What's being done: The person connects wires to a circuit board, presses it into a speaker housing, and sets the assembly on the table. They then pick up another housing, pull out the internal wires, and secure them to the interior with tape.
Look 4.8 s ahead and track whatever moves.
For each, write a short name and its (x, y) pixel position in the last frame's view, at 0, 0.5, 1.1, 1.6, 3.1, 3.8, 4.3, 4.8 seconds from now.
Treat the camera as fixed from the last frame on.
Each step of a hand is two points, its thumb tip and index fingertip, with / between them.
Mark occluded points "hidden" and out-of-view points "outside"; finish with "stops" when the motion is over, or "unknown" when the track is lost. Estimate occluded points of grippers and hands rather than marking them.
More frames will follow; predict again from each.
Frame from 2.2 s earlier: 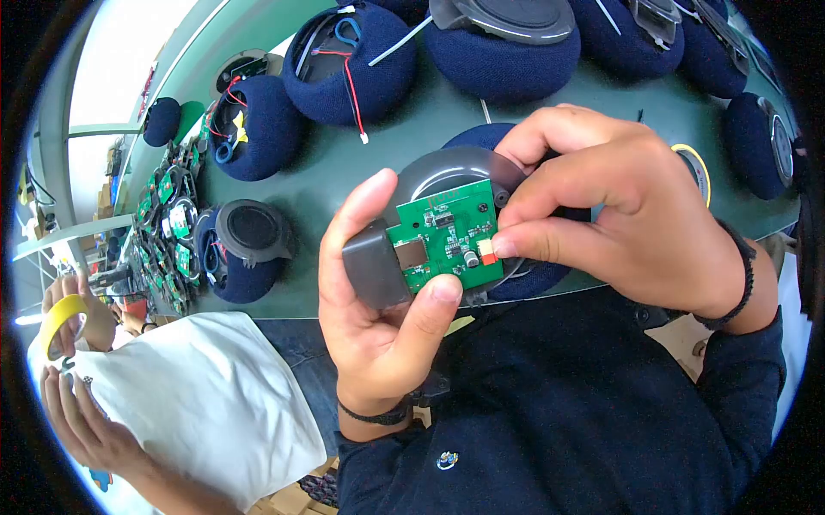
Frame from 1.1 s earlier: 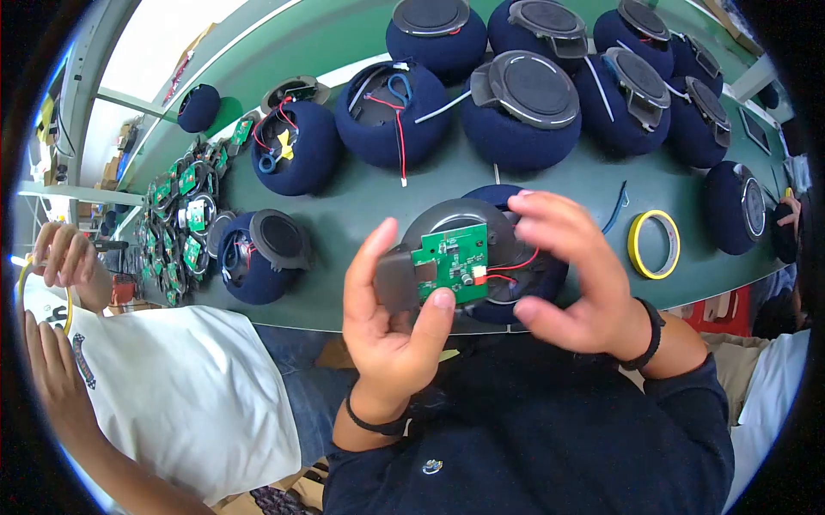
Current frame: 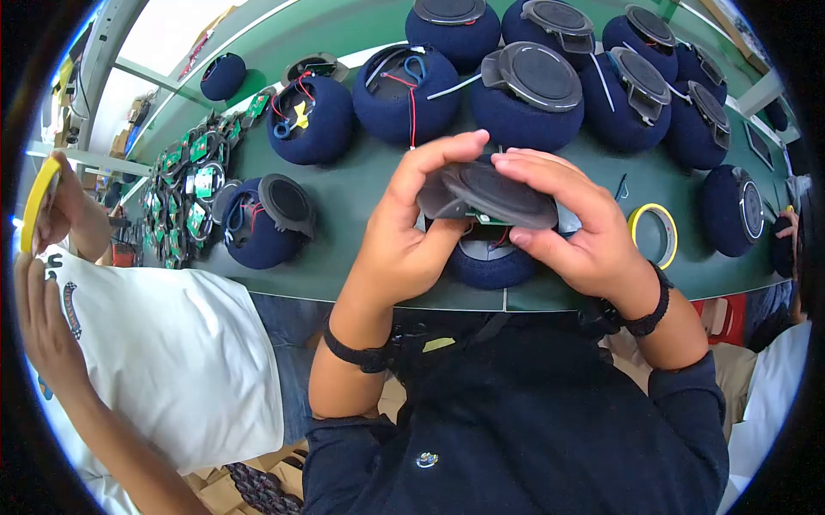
black cover with green circuit board: (490, 196) (499, 195) (494, 208) (493, 209) (477, 222) (398, 29) outside outside
navy fabric speaker housing: (494, 238) (492, 226) (498, 227) (496, 231) (485, 229) (498, 92) outside (350, 2)
left hand: (462, 204)/(466, 140) (463, 238)/(451, 206) (448, 240)/(461, 219) (454, 248)/(473, 223) (459, 306)/(393, 180) (540, 257)/(262, 32) outside (367, 0)/outside
right hand: (515, 235)/(506, 167) (521, 226)/(517, 162) (530, 235)/(521, 164) (529, 233)/(519, 168) (492, 297)/(494, 157) (635, 279)/(688, 39) (520, 321)/(497, 273) (521, 311)/(495, 269)

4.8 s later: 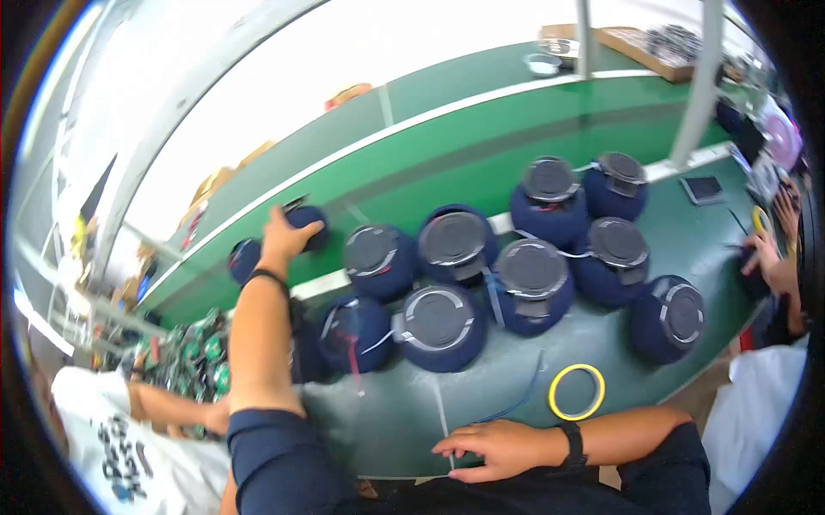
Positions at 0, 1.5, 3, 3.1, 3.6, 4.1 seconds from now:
black cover with green circuit board: (295, 206) (313, 240) stops
navy fabric speaker housing: (305, 228) (328, 249) stops
yellow tape roll: (576, 391) (576, 391) (576, 391) (576, 391) (561, 380) (569, 380)
left hand: (318, 226)/(277, 207) (415, 496)/(401, 430) (423, 448)/(417, 438) (419, 456)/(412, 446) (339, 432)/(316, 420) (315, 356)/(292, 350)
right hand: (454, 477)/(434, 451) (448, 441)/(448, 445) (473, 476)/(455, 457) (499, 464)/(488, 442) (549, 397)/(544, 363) (550, 401)/(547, 373)

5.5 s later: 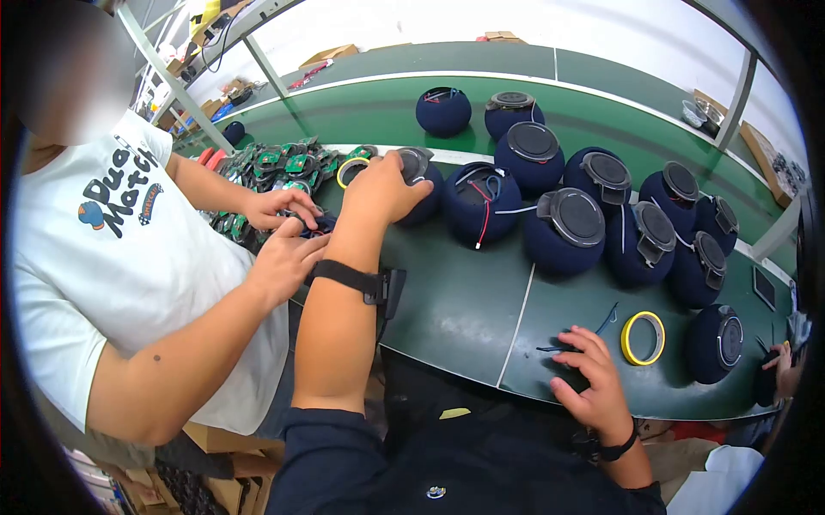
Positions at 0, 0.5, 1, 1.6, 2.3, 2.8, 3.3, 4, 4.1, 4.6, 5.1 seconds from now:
navy fabric speaker housing: (443, 111) (443, 111) (462, 113) (509, 89) (503, 321) (511, 331) (522, 337) (539, 331) (540, 331) (540, 325) (532, 327)
black cover with green circuit board: (410, 164) hidden hidden hidden (436, 148) stops
blue wire with white connectors: hidden hidden hidden hidden (518, 303) (518, 303) (518, 303) (533, 339) (534, 338) (543, 356) (523, 344)
left hand: (422, 185)/(396, 168) (461, 113)/(446, 104) (457, 123)/(453, 109) (497, 152)/(490, 115) (489, 381)/(494, 351) (456, 351)/(446, 316) (470, 359)/(464, 319) (515, 366)/(527, 347) (522, 365)/(532, 347) (521, 364)/(533, 346) (522, 426)/(536, 407)
right hand: (555, 384)/(559, 359) (556, 387)/(565, 360) (548, 395)/(556, 359) (572, 379)/(578, 355) (526, 365)/(557, 301) (530, 372)/(559, 274) (536, 386)/(558, 286) (543, 377)/(567, 358) (546, 372)/(569, 359) (551, 372)/(567, 350) (638, 374)/(648, 356)

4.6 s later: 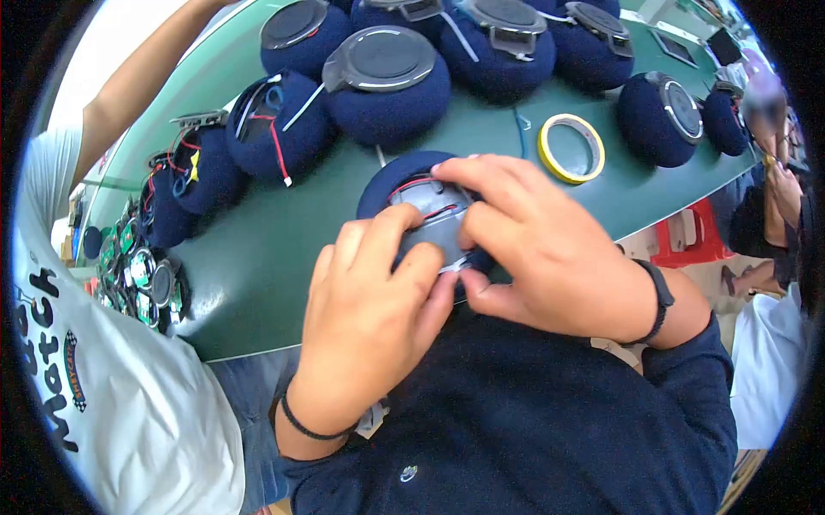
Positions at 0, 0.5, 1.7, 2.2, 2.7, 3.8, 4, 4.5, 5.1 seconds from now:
navy fabric speaker housing: (425, 219) (418, 228) (418, 228) (418, 228) (418, 228) (417, 232) (413, 227) (409, 222) (413, 219)
yellow tape roll: (571, 148) (572, 149) (585, 245) (588, 258) (579, 272) (584, 175) stops
small strip of yellow tape: hidden hidden hidden (551, 271) (572, 284) (381, 305) (394, 263) hidden hidden
blue wire with white connectors: (450, 267) (411, 270) (411, 270) (411, 270) (411, 270) (411, 270) (411, 270) (405, 264) (422, 236)
left hand: (433, 285)/(429, 259) (483, 370)/(481, 349) (554, 278)/(548, 266) (558, 279)/(546, 259) (560, 299)/(555, 287) (387, 322)/(305, 272) (415, 294)/(337, 240) (414, 263)/(313, 169) (405, 233)/(315, 135)
right hand: (477, 273)/(478, 238) (592, 195)/(591, 170) (573, 287)/(581, 254) (574, 309)/(582, 292) (569, 302)/(570, 295) (491, 279)/(477, 255) (467, 286)/(453, 261) (451, 253)/(448, 213) (440, 230)/(441, 199)

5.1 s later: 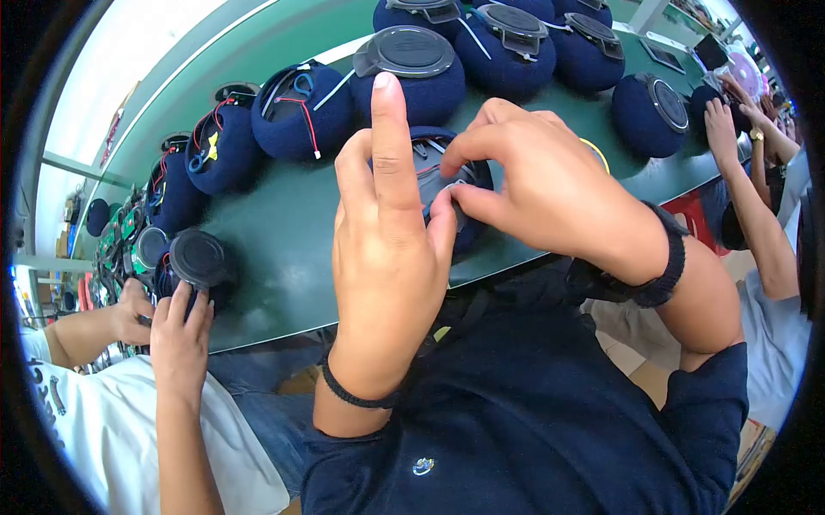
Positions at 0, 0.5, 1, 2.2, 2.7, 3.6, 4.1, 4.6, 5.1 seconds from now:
navy fabric speaker housing: (434, 193) (430, 193) (422, 190) (418, 189) (428, 190) (420, 191) stops
small strip of yellow tape: hidden (403, 157) hidden (399, 190) (436, 200) (424, 197) (453, 240) (484, 242) (488, 288)
blue wire with white connectors: (454, 191) (448, 187) (442, 193) (424, 205) (446, 196) (438, 218) (426, 213) stops
left hand: (433, 196)/(377, 77) (431, 197)/(383, 94) (418, 195)/(383, 104) (403, 203)/(324, 121) (426, 207)/(371, 127) (420, 214)/(341, 144) (438, 251)/(360, 170) (433, 260)/(352, 205) (472, 290)/(465, 281)
right hand: (468, 190)/(468, 164) (462, 184)/(464, 172) (461, 202)/(465, 178) (469, 207)/(459, 180) (470, 203)/(461, 179) (476, 205)/(457, 182) (476, 255)/(461, 233) (493, 266)/(503, 258) (501, 282)/(507, 272)

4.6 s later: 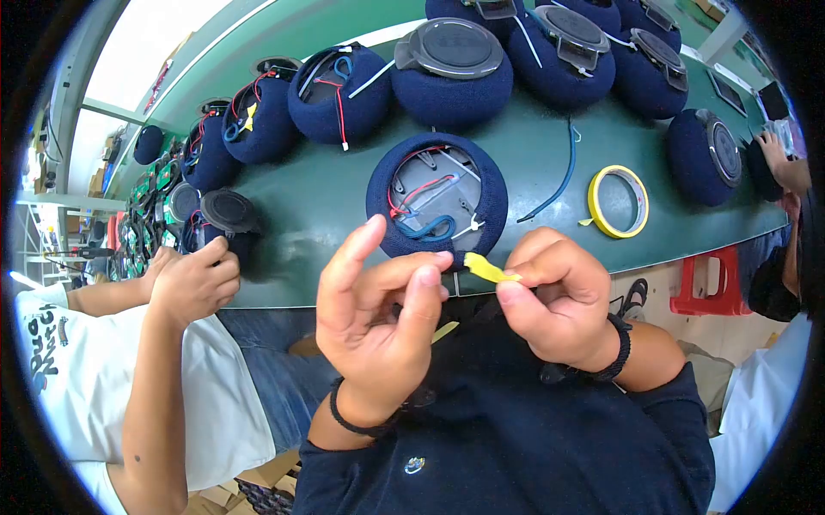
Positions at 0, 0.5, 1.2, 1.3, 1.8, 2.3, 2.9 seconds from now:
small strip of yellow tape: (489, 269) (482, 315) (440, 237) (444, 240) (417, 253) (423, 235) (404, 226)
blue wire with white connectors: (436, 230) (436, 230) (462, 230) (460, 231) (448, 228) (443, 229) (424, 229)
left hand: (432, 278)/(360, 211) (465, 314)/(459, 305) (427, 242)/(429, 231) (421, 242)/(426, 232) (402, 247)/(405, 245) (412, 232)/(411, 224) (400, 227)/(401, 224)
right hand: (493, 294)/(503, 289) (497, 311)/(506, 303) (490, 235)/(475, 200) (493, 237)/(477, 206) (474, 235)/(472, 213) (465, 236)/(468, 214) (454, 216)/(462, 205)

